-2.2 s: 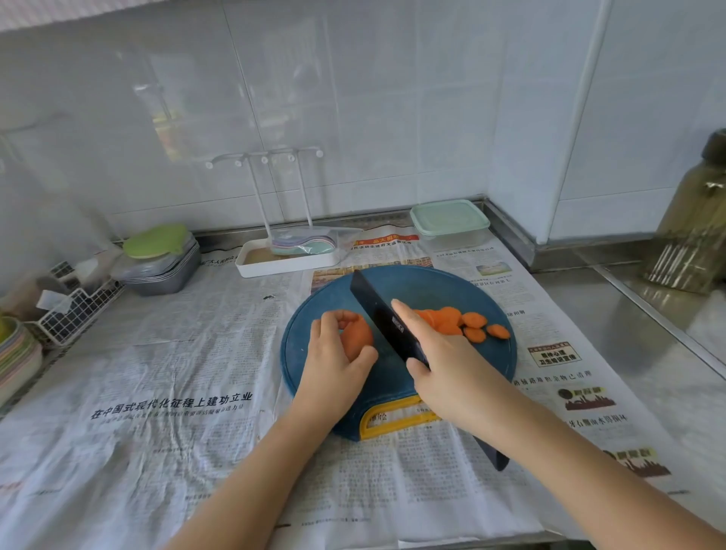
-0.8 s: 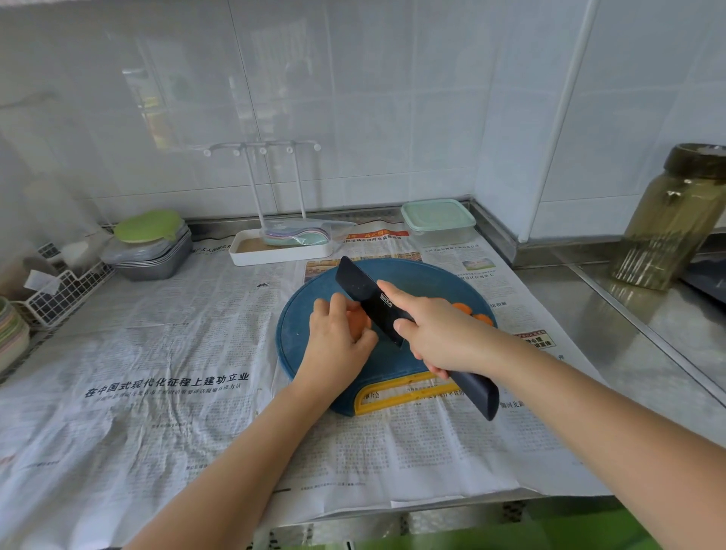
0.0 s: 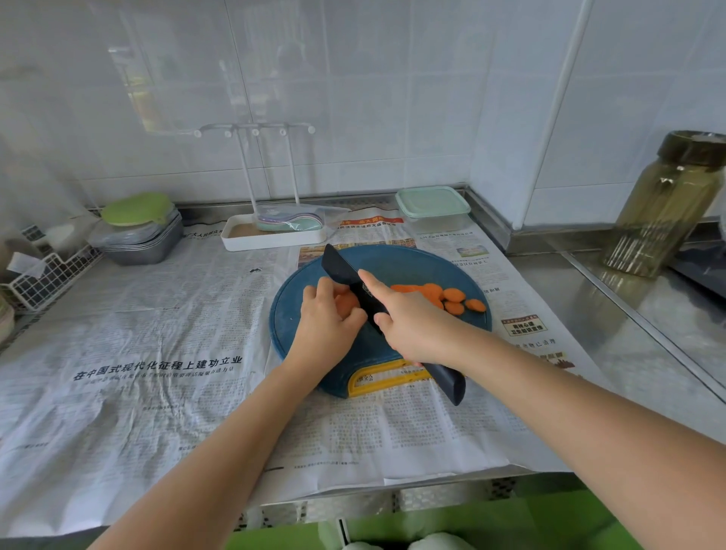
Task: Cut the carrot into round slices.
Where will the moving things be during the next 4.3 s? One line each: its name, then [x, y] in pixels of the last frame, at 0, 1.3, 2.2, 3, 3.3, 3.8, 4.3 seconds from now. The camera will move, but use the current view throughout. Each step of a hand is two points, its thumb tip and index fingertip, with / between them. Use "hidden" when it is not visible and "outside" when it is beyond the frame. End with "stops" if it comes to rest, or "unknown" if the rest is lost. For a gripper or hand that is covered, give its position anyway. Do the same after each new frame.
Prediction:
black kitchen knife: [375, 308] [366, 317] [397, 301] [382, 308] [378, 301] [372, 306] [364, 306]
right hand: [374, 312]/[360, 263] [372, 322]/[349, 272] [396, 298]/[384, 250] [379, 307]/[367, 255] [380, 304]/[363, 254] [377, 315]/[357, 261] [371, 321]/[350, 264]

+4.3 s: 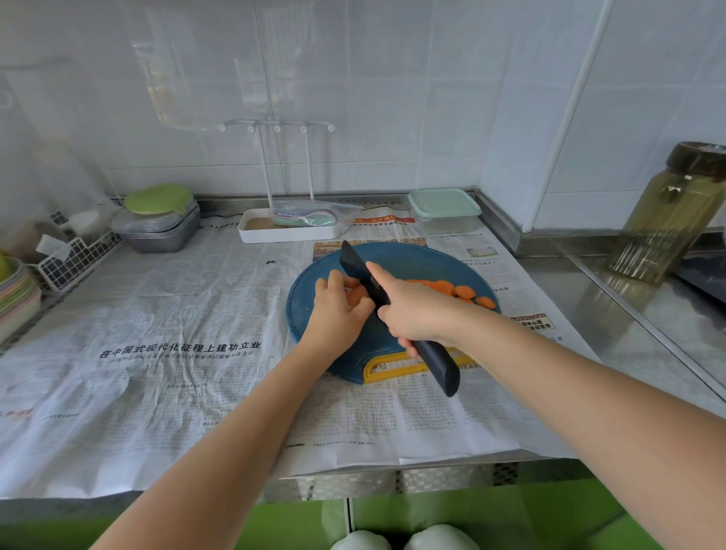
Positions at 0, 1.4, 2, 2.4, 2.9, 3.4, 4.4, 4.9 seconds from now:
black kitchen knife: [380, 297] [375, 312] [366, 311] [402, 313] [400, 299] [391, 301] stops
left hand: [367, 293]/[356, 282] [369, 294]/[354, 284] [361, 284]/[353, 282] [353, 287]/[353, 283] [358, 292]/[354, 285] [361, 295]/[356, 282] stops
right hand: [387, 312]/[368, 257] [383, 323]/[362, 268] [381, 329]/[361, 265] [401, 318]/[402, 270] [401, 307]/[394, 252] [388, 305]/[382, 253] [389, 298]/[380, 251] [388, 310]/[376, 254]

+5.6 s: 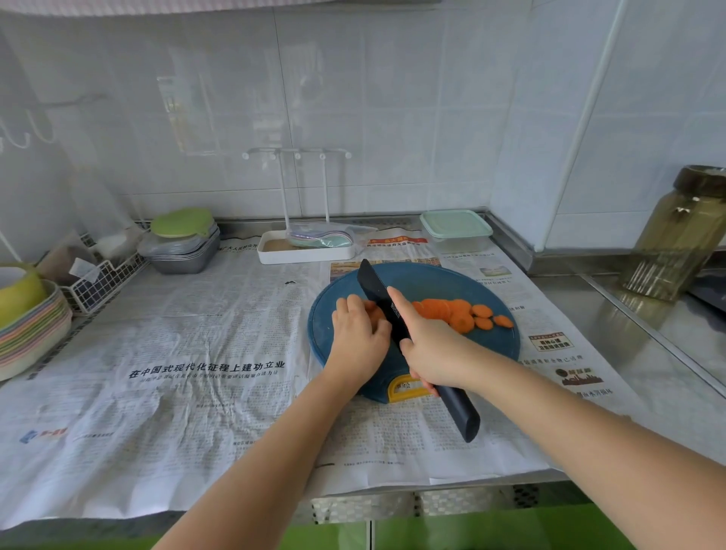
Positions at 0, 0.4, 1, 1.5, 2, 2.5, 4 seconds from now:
black kitchen knife: [398, 327] [401, 331] [401, 325] [398, 331] [401, 329] [392, 334] [418, 328]
left hand: [380, 315]/[374, 310] [378, 312]/[374, 309] [379, 314]/[368, 313] [376, 313]/[368, 311] [384, 317]/[373, 326] [378, 316]/[369, 312] [381, 324]/[377, 309]
right hand: [399, 340]/[389, 283] [397, 349]/[397, 290] [401, 311]/[421, 365] [395, 321]/[420, 386] [399, 314]/[421, 364] [389, 328]/[410, 387] [425, 316]/[442, 369]

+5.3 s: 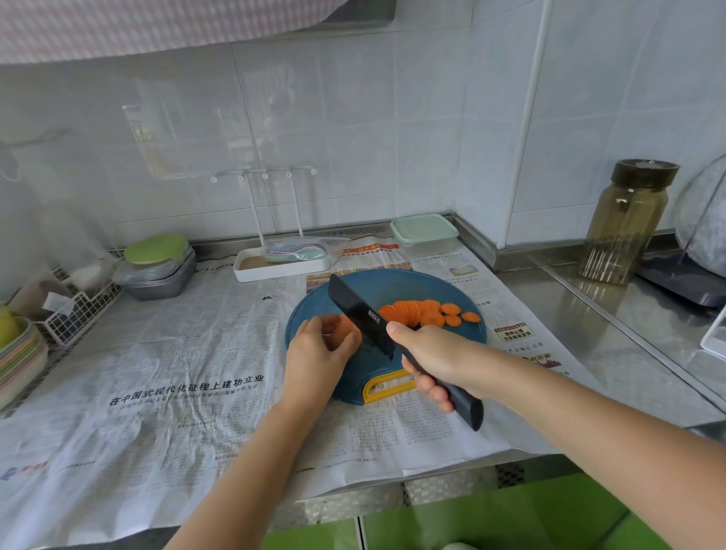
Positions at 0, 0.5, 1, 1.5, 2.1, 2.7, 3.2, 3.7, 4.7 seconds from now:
black kitchen knife: [382, 335] [380, 332] [373, 334] [367, 334] [363, 338] [359, 338] [354, 341] [372, 343] [374, 347]
left hand: [354, 329]/[336, 313] [354, 328]/[335, 319] [352, 328]/[335, 320] [349, 327]/[335, 321] [343, 326]/[333, 322] [343, 326]/[336, 321] [339, 326]/[331, 315] [368, 345]/[353, 326] [360, 350]/[351, 332]
right hand: [386, 324]/[409, 371] [382, 319]/[408, 363] [372, 323]/[397, 366] [367, 324]/[390, 367] [360, 334]/[383, 382] [358, 331]/[381, 374] [349, 339]/[369, 386] [373, 343]/[395, 388] [373, 341]/[395, 384]

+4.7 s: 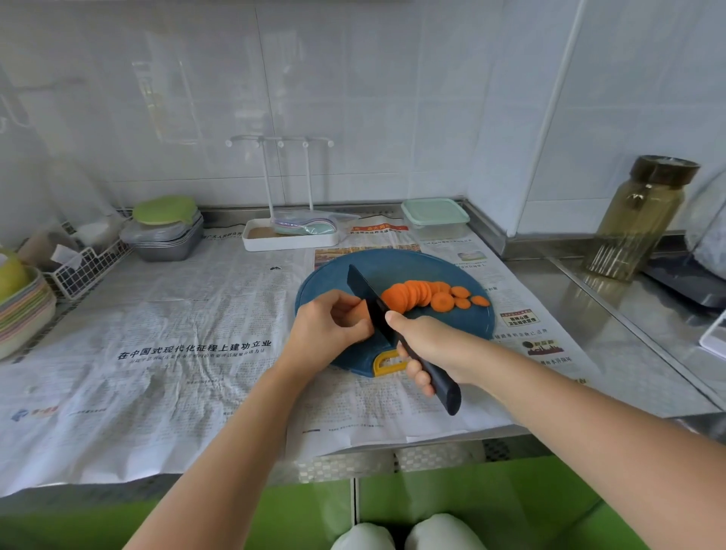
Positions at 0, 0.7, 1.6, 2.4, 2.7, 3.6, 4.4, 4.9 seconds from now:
black kitchen knife: [385, 320] [417, 303] [396, 319] [392, 314] [384, 313] [381, 319] [379, 316] [369, 316]
right hand: [384, 314]/[403, 357] [418, 292]/[434, 339] [398, 308]/[422, 357] [390, 303]/[419, 344] [382, 304]/[414, 345] [387, 315]/[401, 363] [379, 308]/[409, 353] [375, 313]/[401, 367]

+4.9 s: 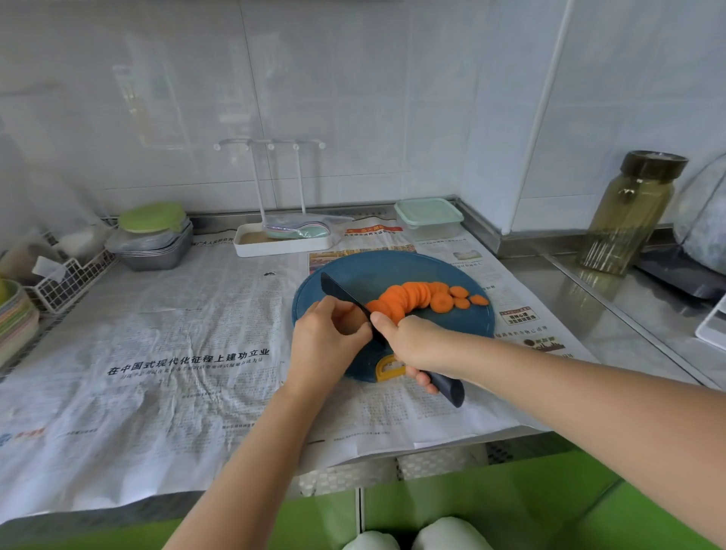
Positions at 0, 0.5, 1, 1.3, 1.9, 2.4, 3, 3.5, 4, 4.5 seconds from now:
black kitchen knife: [370, 320] [399, 312] [409, 313] [400, 313] [393, 320] [385, 316] [372, 319] [368, 324] [361, 321] [358, 325]
left hand: [368, 323]/[354, 311] [352, 322]/[339, 308] [366, 331]/[350, 310] [369, 331]/[355, 309] [366, 329]/[352, 309] [361, 327]/[347, 309] [358, 325]/[345, 309] [353, 319]/[342, 304] [350, 321]/[339, 310] [343, 319]/[334, 312]
right hand: [375, 316]/[404, 371] [400, 297]/[422, 347] [413, 300]/[439, 353] [404, 303]/[433, 354] [396, 306]/[429, 355] [385, 303]/[417, 348] [370, 310]/[403, 354] [367, 316]/[397, 360] [359, 311]/[389, 352] [357, 322]/[386, 367]

